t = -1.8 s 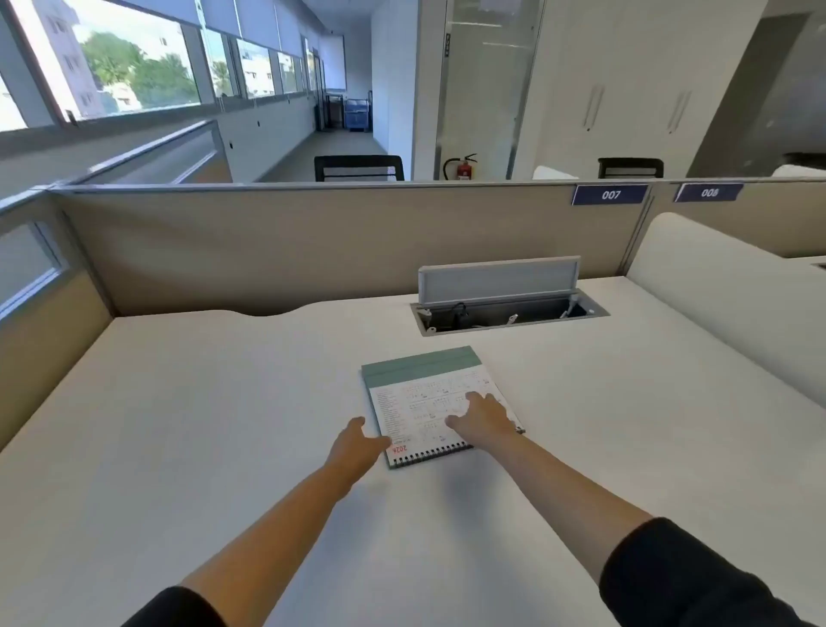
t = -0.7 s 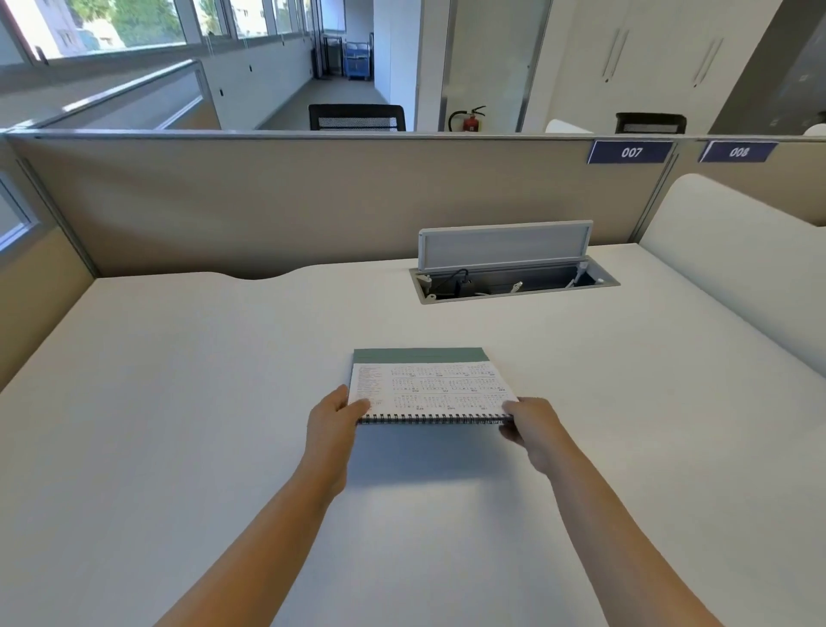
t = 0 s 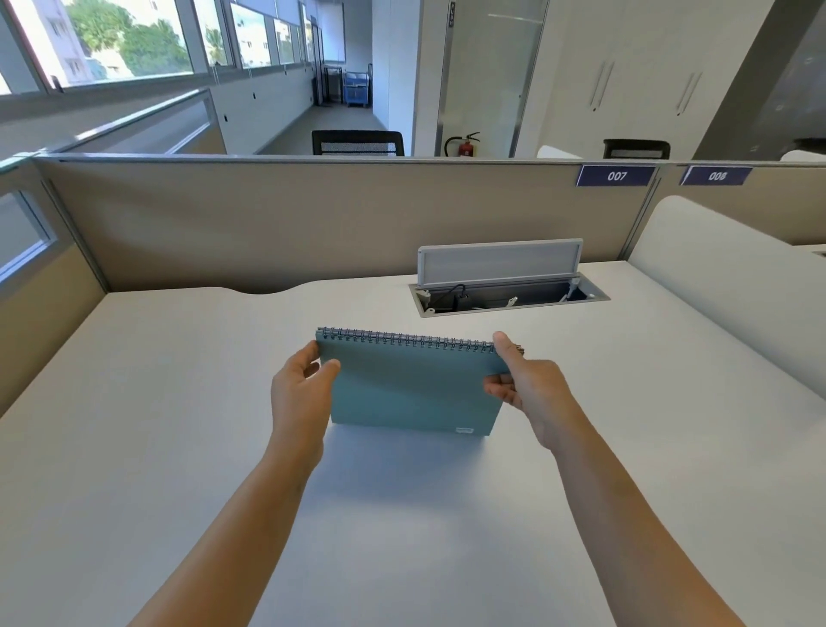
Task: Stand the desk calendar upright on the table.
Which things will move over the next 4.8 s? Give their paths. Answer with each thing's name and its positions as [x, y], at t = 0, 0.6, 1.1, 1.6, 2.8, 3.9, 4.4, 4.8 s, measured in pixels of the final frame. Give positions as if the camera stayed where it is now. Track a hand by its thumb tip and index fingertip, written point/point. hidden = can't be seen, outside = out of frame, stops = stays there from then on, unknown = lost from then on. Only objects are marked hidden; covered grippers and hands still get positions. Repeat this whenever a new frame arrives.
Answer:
green spiral-bound desk calendar: [413, 384] [414, 390] [395, 383] [374, 348] [388, 440] [393, 428] [385, 366] [373, 394]
left hand: [331, 359]/[327, 334] [338, 374]/[327, 354] [399, 349]/[357, 343] [374, 371]/[382, 353] [331, 446]/[308, 436] [327, 411]/[329, 414] [316, 383]/[325, 371] [297, 453]/[316, 414]
right hand: [498, 329]/[494, 368] [482, 361]/[484, 387] [463, 401]/[460, 399] [387, 448]/[381, 415] [444, 425]/[449, 428] [457, 425]/[457, 425] [453, 386]/[448, 379] [441, 414]/[431, 394]

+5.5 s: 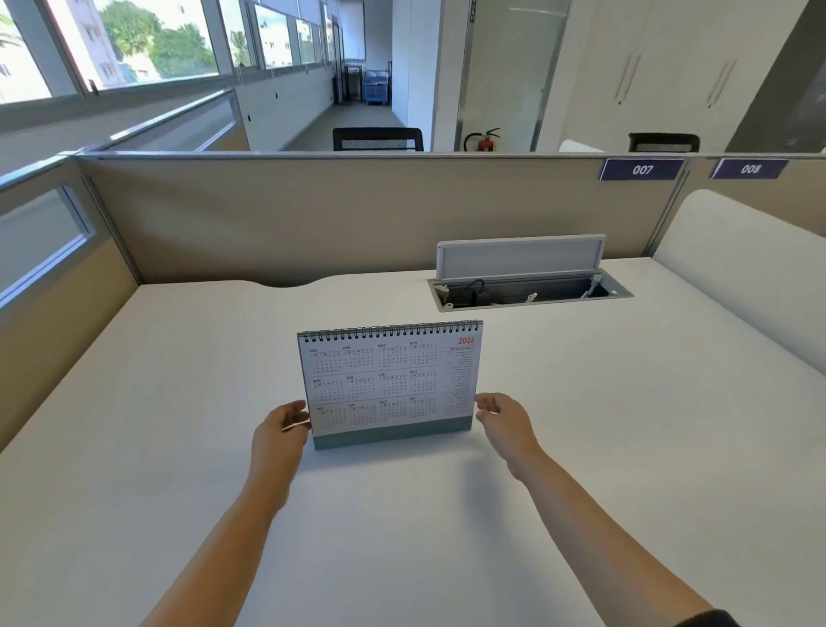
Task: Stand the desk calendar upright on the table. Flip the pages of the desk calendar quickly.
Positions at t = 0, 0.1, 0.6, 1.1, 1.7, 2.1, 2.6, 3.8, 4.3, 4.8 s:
left hand: [297, 434]/[304, 405] [304, 433]/[314, 405] [316, 431]/[321, 401] [275, 405]/[312, 433] [303, 433]/[316, 418] [302, 433]/[313, 416] [310, 436]/[312, 410] [308, 434]/[323, 416] [307, 423]/[325, 418] [300, 414]/[319, 420]
right hand: [481, 412]/[472, 399] [475, 411]/[467, 400] [480, 417]/[472, 404] [476, 375]/[455, 370] [517, 303]/[499, 305] [473, 397]/[462, 383] [477, 402]/[481, 395] [486, 409]/[485, 406] [469, 402]/[475, 411] [525, 293]/[468, 281]

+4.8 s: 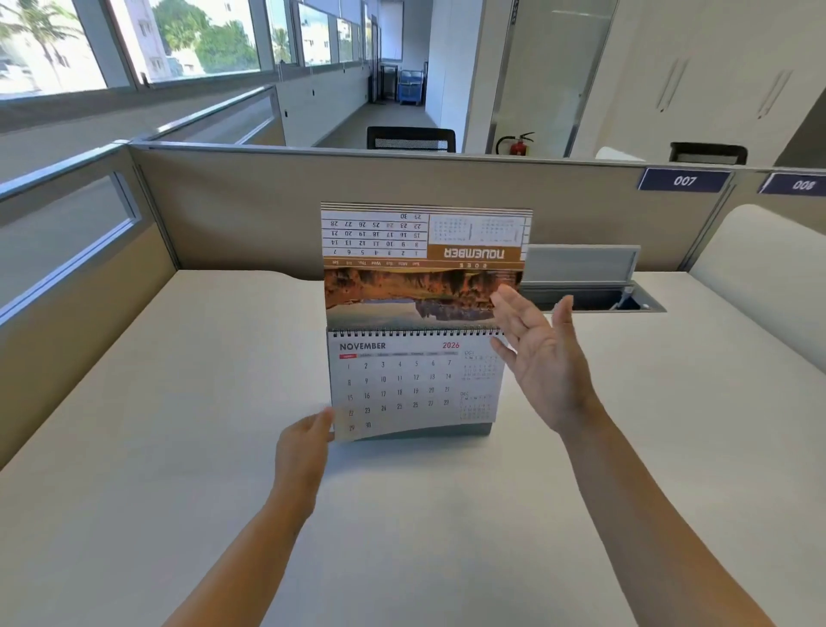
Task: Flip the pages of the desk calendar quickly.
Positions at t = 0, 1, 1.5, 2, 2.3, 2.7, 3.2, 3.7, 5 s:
left hand: [324, 404]/[341, 411] [345, 414]/[343, 426] [345, 415]/[342, 428] [327, 395]/[357, 403] [352, 398]/[365, 386] [288, 265]/[348, 276] [337, 402]/[344, 386] [335, 411]/[338, 393] [326, 423]/[337, 413]
right hand: [558, 300]/[500, 284] [507, 424]/[502, 413] [507, 415]/[516, 431] [571, 275]/[524, 276] [577, 278]/[532, 274] [572, 347]/[542, 352] [497, 394]/[484, 396] [502, 400]/[494, 390] [497, 419]/[494, 411]

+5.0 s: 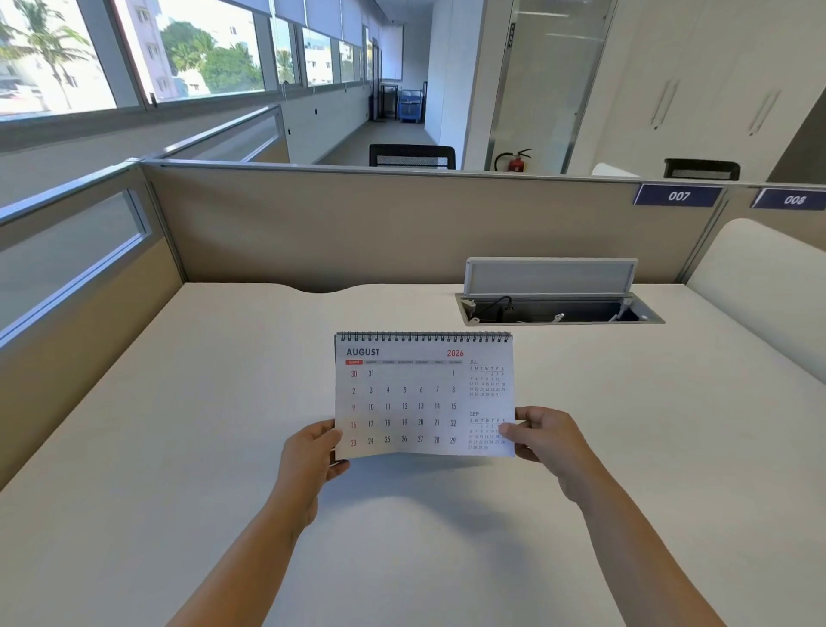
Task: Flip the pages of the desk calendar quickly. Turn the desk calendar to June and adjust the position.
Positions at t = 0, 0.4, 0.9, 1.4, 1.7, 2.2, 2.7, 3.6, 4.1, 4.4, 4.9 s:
green spiral-bound desk calendar: [423, 393] [420, 397] [419, 395] [404, 394] [416, 391] [419, 390] [422, 388] [424, 395] [419, 391] [381, 397] [382, 388]
left hand: [334, 433]/[344, 423] [296, 398]/[348, 419] [352, 421]/[361, 420] [307, 278]/[359, 297] [326, 300]/[338, 309] [345, 304]/[344, 324] [368, 311]/[378, 326] [337, 388]/[341, 388] [360, 369]/[343, 362] [428, 346]/[390, 353] [340, 347]/[368, 335]
right hand: [501, 428]/[499, 420] [586, 302]/[494, 330] [540, 300]/[487, 304] [640, 429]/[600, 424] [570, 406]/[554, 404] [507, 319]/[492, 347] [509, 318]/[498, 318] [521, 375]/[506, 362] [503, 343]/[497, 339] [443, 406]/[438, 392] [411, 441]/[407, 415]

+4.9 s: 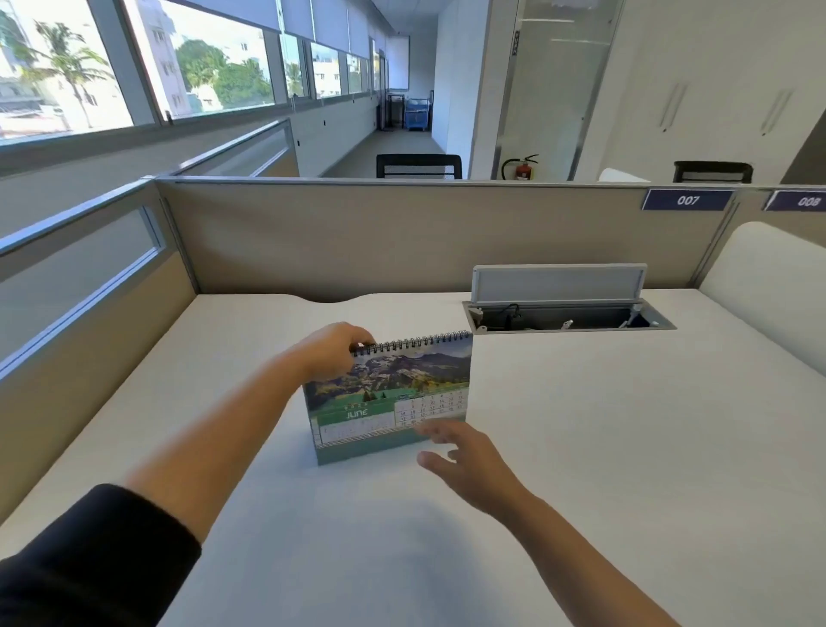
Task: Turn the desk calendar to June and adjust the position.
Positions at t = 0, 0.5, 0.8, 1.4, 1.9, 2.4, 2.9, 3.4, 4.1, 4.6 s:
green spiral-bound desk calendar: [388, 398] [387, 394] [387, 394] [397, 380] [392, 328] [385, 295] stops
left hand: [347, 358]/[375, 345] [302, 348]/[301, 315] [309, 460]/[301, 439] [320, 433]/[323, 423] [328, 372]/[334, 367] [332, 334]/[336, 333] [331, 330]/[332, 328] [336, 334]/[329, 320] stops
right hand: [417, 452]/[413, 425] [468, 449]/[470, 429] [474, 462]/[482, 441] [469, 416]/[466, 413] [452, 356]/[449, 355] [440, 321]/[440, 322] [433, 317]/[437, 319] [435, 326]/[440, 316] [440, 330]/[451, 315] [435, 330]/[443, 317]

